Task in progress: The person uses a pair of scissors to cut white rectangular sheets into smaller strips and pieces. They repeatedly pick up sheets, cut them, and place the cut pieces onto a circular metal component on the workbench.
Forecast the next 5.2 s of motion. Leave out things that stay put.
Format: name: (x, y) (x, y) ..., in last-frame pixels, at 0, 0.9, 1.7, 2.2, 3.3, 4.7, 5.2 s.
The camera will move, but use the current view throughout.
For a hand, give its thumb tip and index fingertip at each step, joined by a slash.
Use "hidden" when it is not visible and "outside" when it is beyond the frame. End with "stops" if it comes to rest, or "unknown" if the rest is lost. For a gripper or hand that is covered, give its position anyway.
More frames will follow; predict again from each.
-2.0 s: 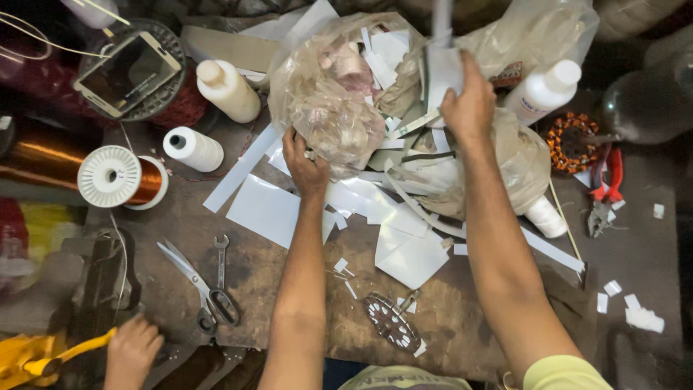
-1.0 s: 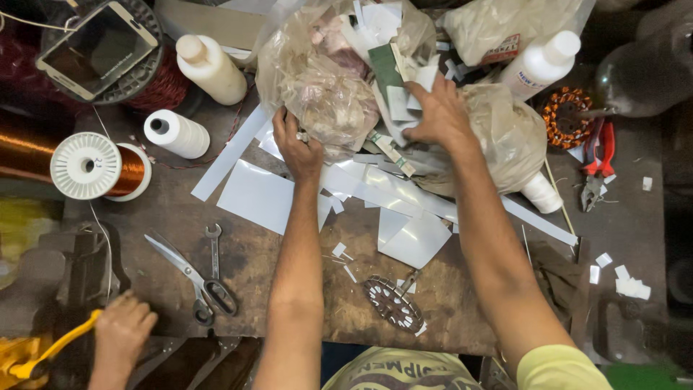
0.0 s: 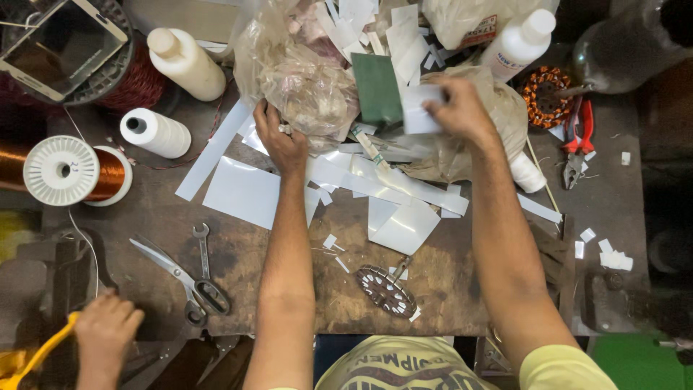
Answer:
long white sheet: hidden hidden hidden hidden (368, 94) (488, 256) (462, 263)
green sheet: (377, 89) (377, 89) (378, 101) (377, 170) (373, 164) (373, 164) hidden
bunch of white sheet scraps: (422, 108) (404, 61) (406, 102) (366, 178) (349, 187) stops
left hand: (294, 121)/(273, 99) (292, 119)/(270, 98) (292, 117)/(269, 96) (293, 120)/(271, 96) (287, 125)/(264, 98) (466, 319)/(463, 311) (455, 318)/(451, 308)
right hand: (428, 102)/(428, 77) (399, 59)/(413, 36) (389, 99)/(394, 91) (388, 196)/(373, 178) (409, 95)/(408, 86) (495, 308)/(493, 302) (478, 311)/(474, 300)

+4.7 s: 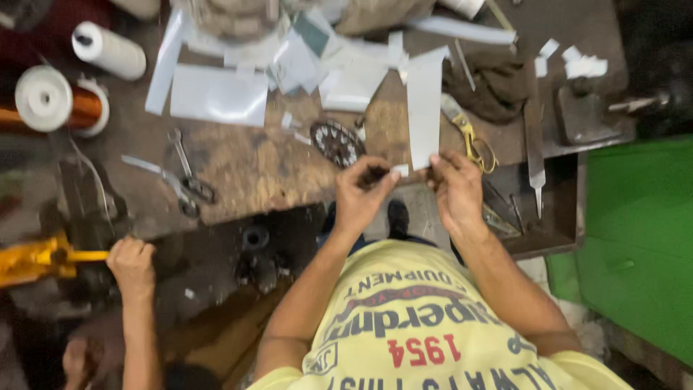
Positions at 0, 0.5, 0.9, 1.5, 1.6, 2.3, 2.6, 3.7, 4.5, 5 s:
gold-handled scissors: (462, 126) (462, 126) (462, 126) (440, 118) (444, 124) (423, 189) (421, 187) (418, 188) (423, 174) (424, 176)
long white sheet: (424, 108) (391, 120) (369, 123) (356, 117) (358, 110) (374, 82) (374, 88) (366, 94) (362, 92) (359, 90)
small white template piece: (400, 170) (395, 172) (384, 171) (368, 175) (366, 173) (383, 142) (381, 146) (376, 148) hidden hidden
left hand: (395, 177)/(393, 169) (385, 178)/(382, 170) (372, 180)/(369, 172) (357, 183)/(353, 173) (355, 180)/(351, 170) (372, 151)/(370, 144) (372, 154)/(369, 146) (366, 156)/(363, 148) (361, 157)/(355, 139) (358, 168)/(341, 125)
right hand: (435, 162)/(434, 157) (410, 167)/(407, 158) (403, 166)/(399, 156) (444, 156)/(444, 134) (442, 160)/(452, 149) (433, 235)/(420, 224) (424, 230)/(416, 221) (405, 230)/(411, 224) (406, 219)/(412, 217) (408, 220)/(413, 221)

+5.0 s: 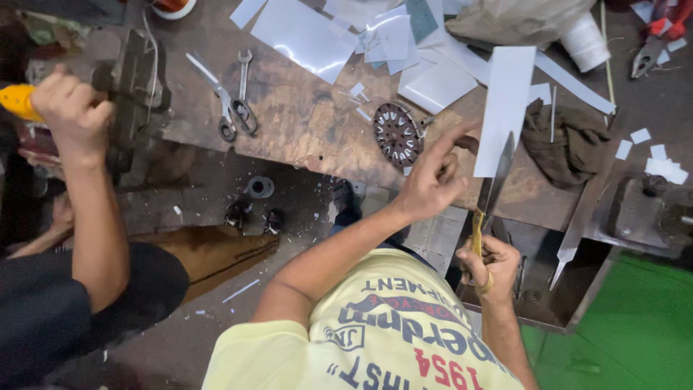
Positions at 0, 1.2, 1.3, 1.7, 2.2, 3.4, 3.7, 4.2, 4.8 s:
gold-handled scissors: (481, 214) (464, 209) (463, 209) (461, 211) (470, 206) (466, 207) (466, 208) (474, 202) (473, 212)
long white sheet: (504, 112) (497, 94) (503, 94) (501, 94) (517, 104) (509, 100) (512, 102) (512, 114) (508, 120)
left hand: (456, 181)/(468, 135) (474, 142)/(466, 135) (475, 141)/(467, 136) (473, 143)/(466, 138) (483, 153)/(475, 148) (488, 143)/(475, 123) (488, 143)/(480, 122) (490, 152)/(483, 135) (483, 158)/(475, 147)
right hand: (460, 250)/(464, 252) (440, 238)/(448, 245) (439, 238)/(447, 245) (439, 240)/(446, 248) (449, 240)/(452, 237) (439, 234)/(448, 244) (442, 235)/(449, 243) (448, 227)/(455, 234) (451, 238)/(457, 245)

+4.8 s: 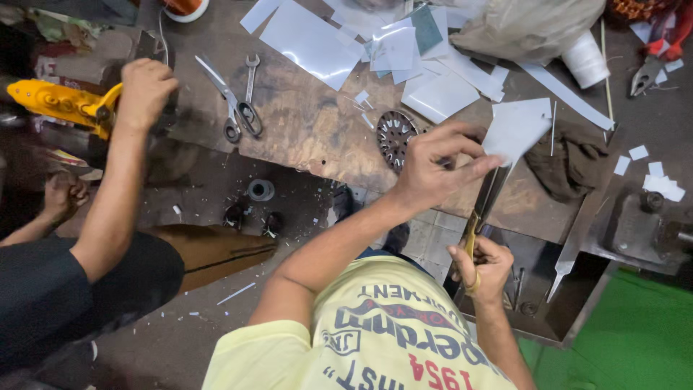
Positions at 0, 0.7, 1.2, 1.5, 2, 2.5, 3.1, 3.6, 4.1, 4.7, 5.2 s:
gold-handled scissors: (474, 220) (467, 224) (481, 216) (484, 214) (503, 196) (504, 192) (495, 238) (491, 239) (468, 249) (480, 255) (466, 242)
long white sheet: (513, 130) (491, 137) (498, 145) (499, 147) (507, 127) (501, 131) (488, 198) (455, 213) stops
left hand: (488, 166)/(480, 155) (495, 149)/(492, 119) (504, 163)/(503, 136) (510, 163)/(509, 136) (519, 139)/(512, 118) (513, 143)/(510, 125) (471, 206)/(487, 203) (402, 249)/(422, 244) (410, 255)/(414, 252) (403, 254)/(406, 253) (399, 246)/(401, 241)
right hand: (452, 245)/(457, 252) (444, 247)/(451, 256) (454, 239)/(463, 248) (459, 236)/(466, 247) (480, 214)/(486, 230) (486, 207)/(488, 223) (483, 264)/(483, 277) (474, 260)/(477, 277) (460, 269)/(467, 285) (475, 281)/(485, 298) (473, 265)/(485, 286)

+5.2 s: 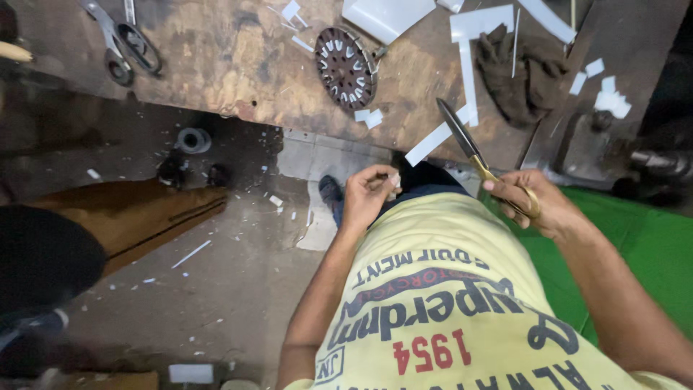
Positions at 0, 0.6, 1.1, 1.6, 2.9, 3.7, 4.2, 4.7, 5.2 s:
gold-handled scissors: (476, 160) (431, 170) (437, 171) (437, 172) (438, 178) (431, 187) (429, 186) (435, 180) (433, 182)
long white sheet: (437, 136) (420, 116) (419, 114) (422, 111) (431, 112) (429, 109) (431, 109) (431, 116) (431, 116)
small white template piece: (394, 180) (390, 137) (391, 136) (394, 135) (395, 133) (391, 134) (390, 134) (383, 144) (377, 155)
left hand: (397, 178)/(398, 172) (389, 138)/(383, 128) (390, 137)/(384, 130) (392, 138)/(388, 131) (394, 137)/(388, 129) (389, 136)/(385, 130) (388, 137)/(384, 132) (371, 120)/(371, 111) (376, 154)/(376, 151)
right hand: (487, 186)/(501, 205) (440, 196)/(449, 210) (449, 198)/(458, 211) (447, 200)/(457, 213) (446, 203)/(455, 215) (444, 209)/(450, 223) (435, 216)/(447, 222) (440, 208)/(450, 218) (442, 209)/(453, 219)

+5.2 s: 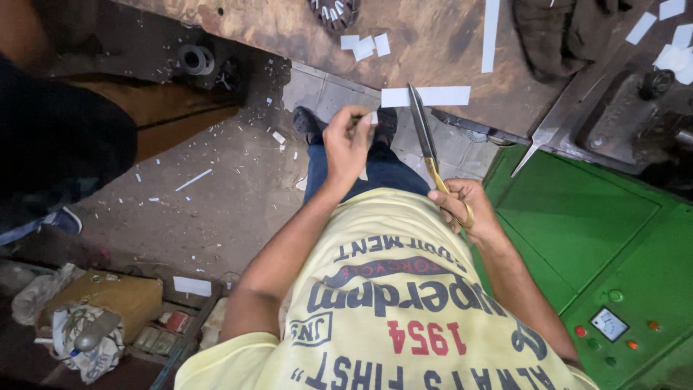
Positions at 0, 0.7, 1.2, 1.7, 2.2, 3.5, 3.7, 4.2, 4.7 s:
long white sheet: (426, 96) (430, 92) (427, 91) (428, 79) (427, 75) (412, 82) (413, 81) (416, 81) (422, 75)
small white template piece: (374, 118) (392, 108) (391, 106) (392, 97) (389, 95) (384, 98) (383, 97) (385, 97) (387, 92)
left hand: (373, 117)/(373, 114) (393, 112)/(389, 102) (390, 109)/(388, 99) (390, 102)/(386, 91) (388, 99)/(386, 90) (383, 104)/(378, 92) (383, 102)/(379, 92) (384, 101)/(380, 92) (385, 98)/(383, 88)

